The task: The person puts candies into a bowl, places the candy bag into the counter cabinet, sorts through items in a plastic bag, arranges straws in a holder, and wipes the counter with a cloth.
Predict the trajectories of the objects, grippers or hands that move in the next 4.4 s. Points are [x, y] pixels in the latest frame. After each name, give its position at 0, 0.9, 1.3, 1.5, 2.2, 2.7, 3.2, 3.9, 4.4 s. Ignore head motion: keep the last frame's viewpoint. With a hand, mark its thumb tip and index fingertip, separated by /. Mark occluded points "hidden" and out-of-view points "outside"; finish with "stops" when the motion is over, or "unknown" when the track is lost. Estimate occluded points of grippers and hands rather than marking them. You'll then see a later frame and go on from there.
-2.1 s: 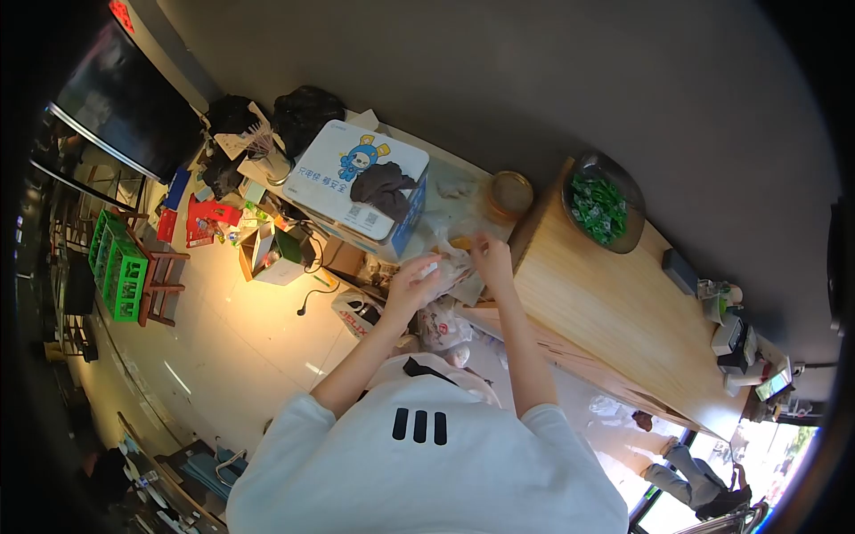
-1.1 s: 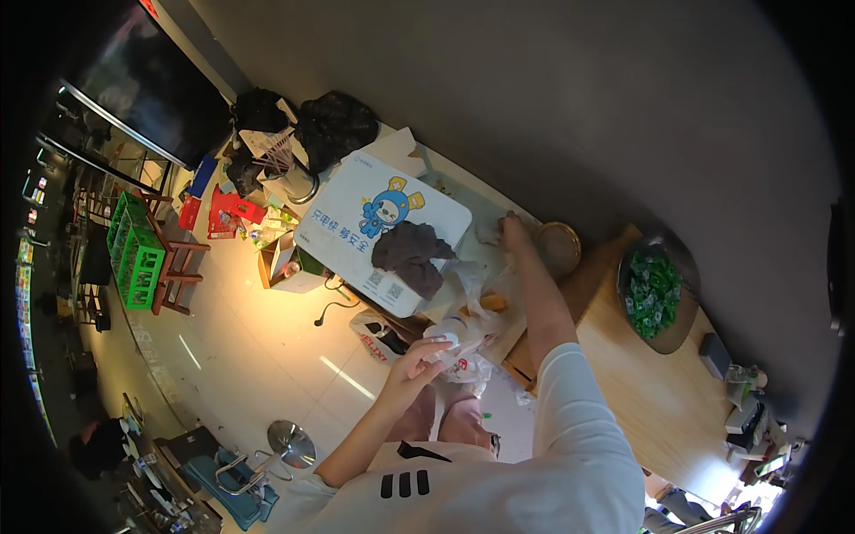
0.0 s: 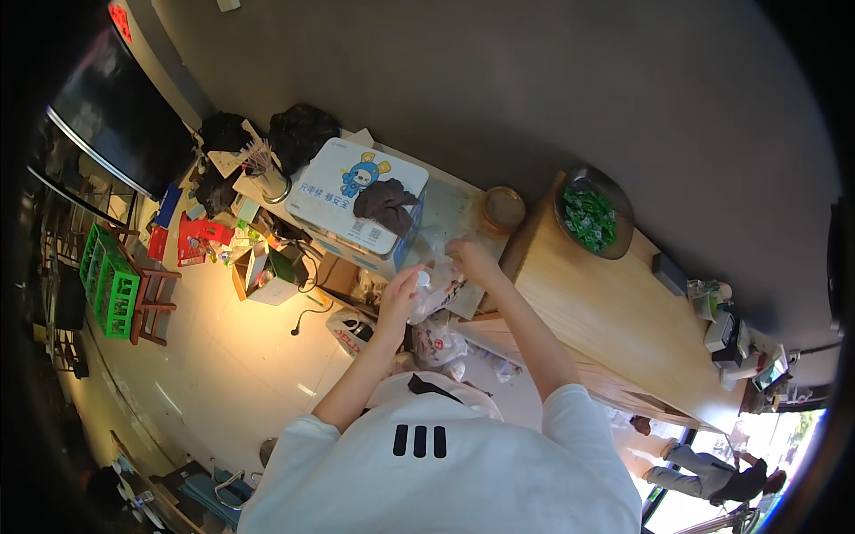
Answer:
white plastic bag with red print: [437, 284] [429, 290] [406, 303] [392, 317] [339, 395] [250, 366] [223, 311] [205, 256] [220, 237]
orange scrap: [457, 257] [458, 260] [431, 289] [413, 308] [360, 394] [261, 366] [230, 311] [211, 258] hidden
left hand: [412, 274]/[422, 266] [388, 301]/[399, 293] [356, 309]/[372, 305] [336, 318]/[354, 314] [278, 394]/[294, 388] [211, 352]/[224, 352] [193, 289]/[203, 291] [175, 234]/[192, 230] [178, 210]/[198, 215]
right hand: [457, 258]/[453, 251] [473, 239]/[472, 239] [461, 276]/[464, 274] [457, 305]/[458, 303] [396, 371]/[401, 373] [291, 356]/[294, 355] [254, 314]/[266, 305] [240, 253]/[245, 251] [264, 232]/[267, 235]

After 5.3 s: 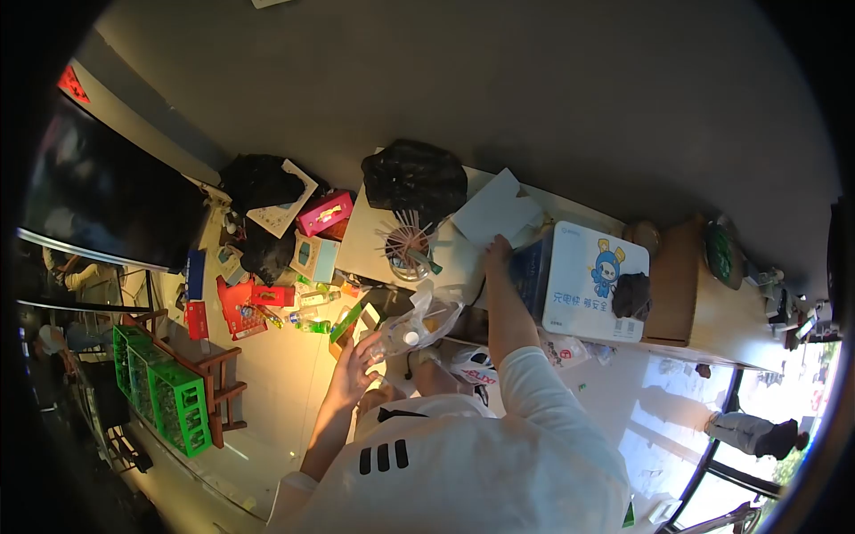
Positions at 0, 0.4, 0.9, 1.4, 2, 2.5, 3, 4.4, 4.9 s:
white plastic bag with red print: [419, 324] [413, 326] [409, 350] [405, 366] [404, 364] [415, 379] [408, 373] [404, 317] [404, 309]
white paper sheet: [493, 210] [482, 215] [483, 263] [471, 295] [452, 354] [427, 374] hidden hidden hidden
left hand: [351, 339]/[378, 335] [349, 339]/[377, 336] [344, 339]/[372, 338] [339, 346]/[367, 345] [343, 339]/[371, 337] [354, 351]/[382, 342] [359, 360]/[389, 351] [342, 328]/[367, 328] [343, 321]/[366, 323]
right hand: [497, 232]/[495, 231] [488, 234]/[486, 235] [476, 297]/[490, 284] [469, 324]/[476, 313] [501, 379]/[499, 365] [464, 381]/[463, 374] [433, 378]/[432, 371] [501, 229]/[518, 217] [505, 230]/[513, 217]

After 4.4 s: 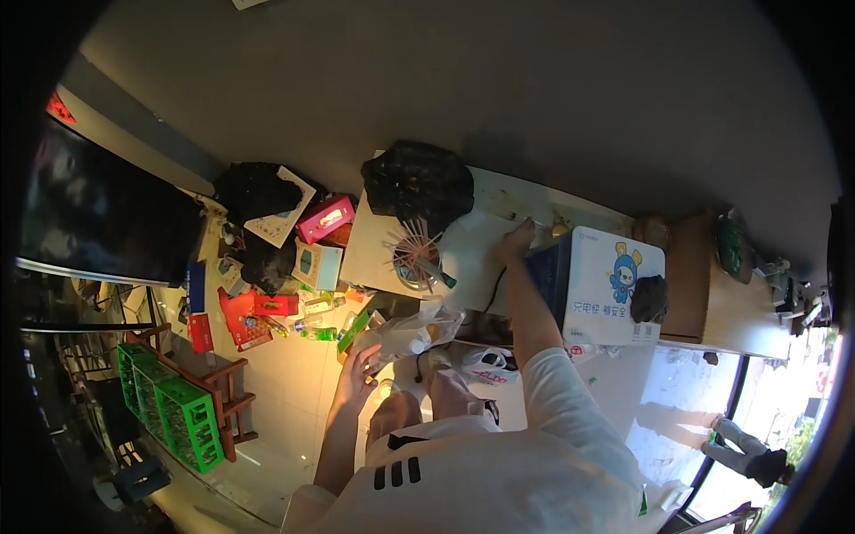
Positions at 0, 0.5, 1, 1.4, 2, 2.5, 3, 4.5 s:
white plastic bag with red print: [417, 332] [416, 323] [404, 326] [412, 346] [397, 395] [383, 417] [386, 420] [526, 361]
small clear wrapper strip: [505, 212] [512, 214] [503, 212] [483, 317] [463, 358] hidden hidden hidden
left hand: [353, 348]/[379, 346] [354, 340]/[377, 340] [358, 344]/[381, 343] [358, 357]/[383, 355] [331, 391]/[362, 386] [309, 425]/[343, 417] [300, 440]/[335, 432] [506, 355]/[504, 352]
right hand: [512, 231]/[528, 218] [515, 232]/[522, 218] [506, 243]/[508, 242] [495, 330]/[496, 332] [469, 382]/[468, 377] [435, 397]/[436, 391] [444, 382]/[447, 378] [544, 365]/[543, 363]

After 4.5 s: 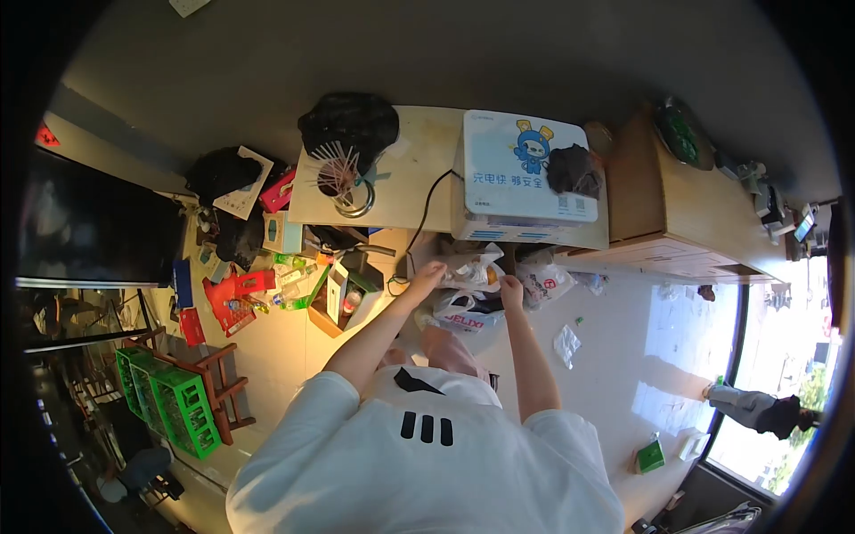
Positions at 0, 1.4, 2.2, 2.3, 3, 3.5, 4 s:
metal holder with straws: [347, 188] [346, 189] [347, 215] [355, 238] [620, 325] [697, 263] [703, 210]
left hand: [443, 264]/[444, 266] [326, 193]/[324, 206] [327, 226]/[325, 237] [336, 252]/[332, 260] [621, 334]/[603, 338] [708, 271]/[693, 272] [717, 208]/[702, 210]
right hand: [496, 281]/[496, 280] [372, 267]/[374, 263] [414, 309]/[412, 307] [426, 311]/[427, 304] [640, 359]/[639, 352] [703, 296]/[708, 291] [711, 237]/[716, 230]

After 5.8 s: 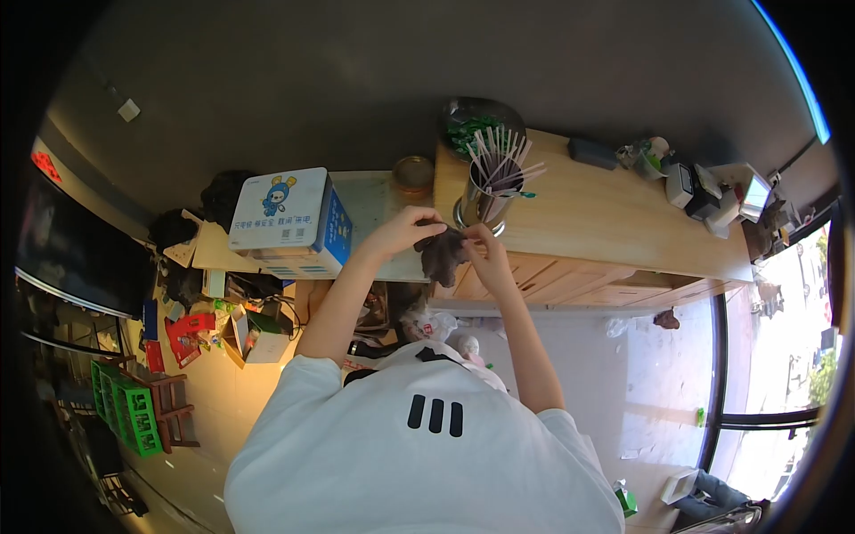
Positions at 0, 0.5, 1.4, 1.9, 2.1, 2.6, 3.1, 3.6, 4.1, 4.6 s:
dark gray cloth: [444, 254] [445, 244] [486, 273] [567, 254] [591, 251] [593, 240] [590, 217] [566, 226] [584, 218] [561, 214]
left hand: [444, 229]/[439, 235] [449, 216]/[445, 215] [468, 246]/[475, 244] [560, 259]/[564, 251] [587, 234]/[587, 224] [595, 206]/[594, 204] [597, 193]/[595, 184] [552, 204]/[551, 198] [569, 191]/[559, 183] [556, 199]/[548, 194]
right hand: [465, 243]/[467, 236] [461, 249]/[459, 229] [507, 269]/[505, 258] [587, 252]/[588, 242] [617, 238]/[617, 230] [619, 223]/[613, 216] [623, 208]/[623, 199] [604, 212]/[606, 206] [628, 202]/[627, 202] [585, 185]/[585, 184]

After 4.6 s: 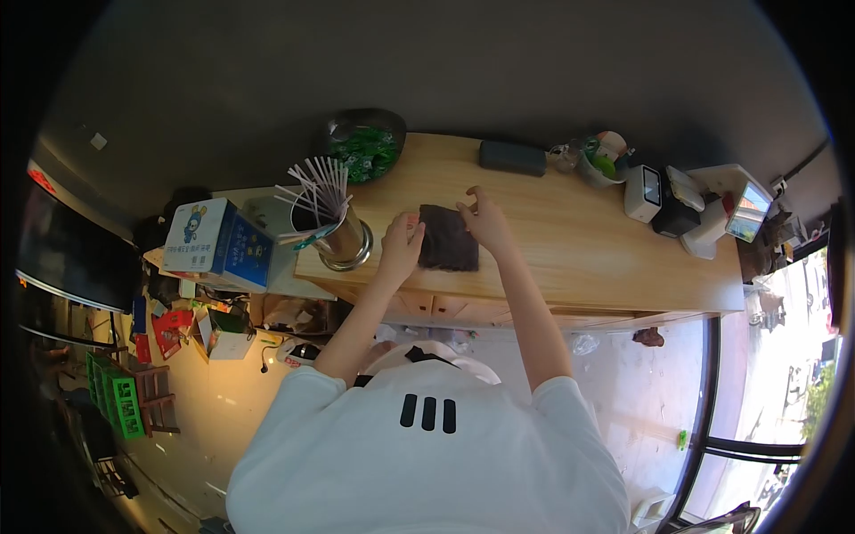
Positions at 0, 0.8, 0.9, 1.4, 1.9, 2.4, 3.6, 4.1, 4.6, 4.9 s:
metal holder with straws: [335, 232] [332, 230] [332, 230] [344, 226] [352, 230] [350, 232] [360, 228] [359, 222] [359, 219] [355, 228]
dark gray cloth: [448, 238] [353, 237] [355, 241] [375, 244] [372, 248] [373, 248] [376, 257] [383, 256] [389, 252] [364, 252]
left hand: [422, 225]/[415, 218] [339, 254]/[307, 225] [338, 250]/[309, 227] [356, 247]/[312, 219] [342, 248]/[315, 211] [346, 252]/[310, 213] [338, 249]/[326, 222] [356, 243]/[336, 209] [354, 243]/[323, 213] [332, 234]/[331, 216]
right hand: [460, 205]/[467, 202] [363, 238]/[359, 202] [367, 245]/[363, 215] [377, 247]/[379, 225] [374, 248]/[380, 222] [372, 251]/[381, 225] [374, 267]/[387, 242] [379, 267]/[387, 242] [382, 264]/[391, 240] [356, 265]/[370, 237]

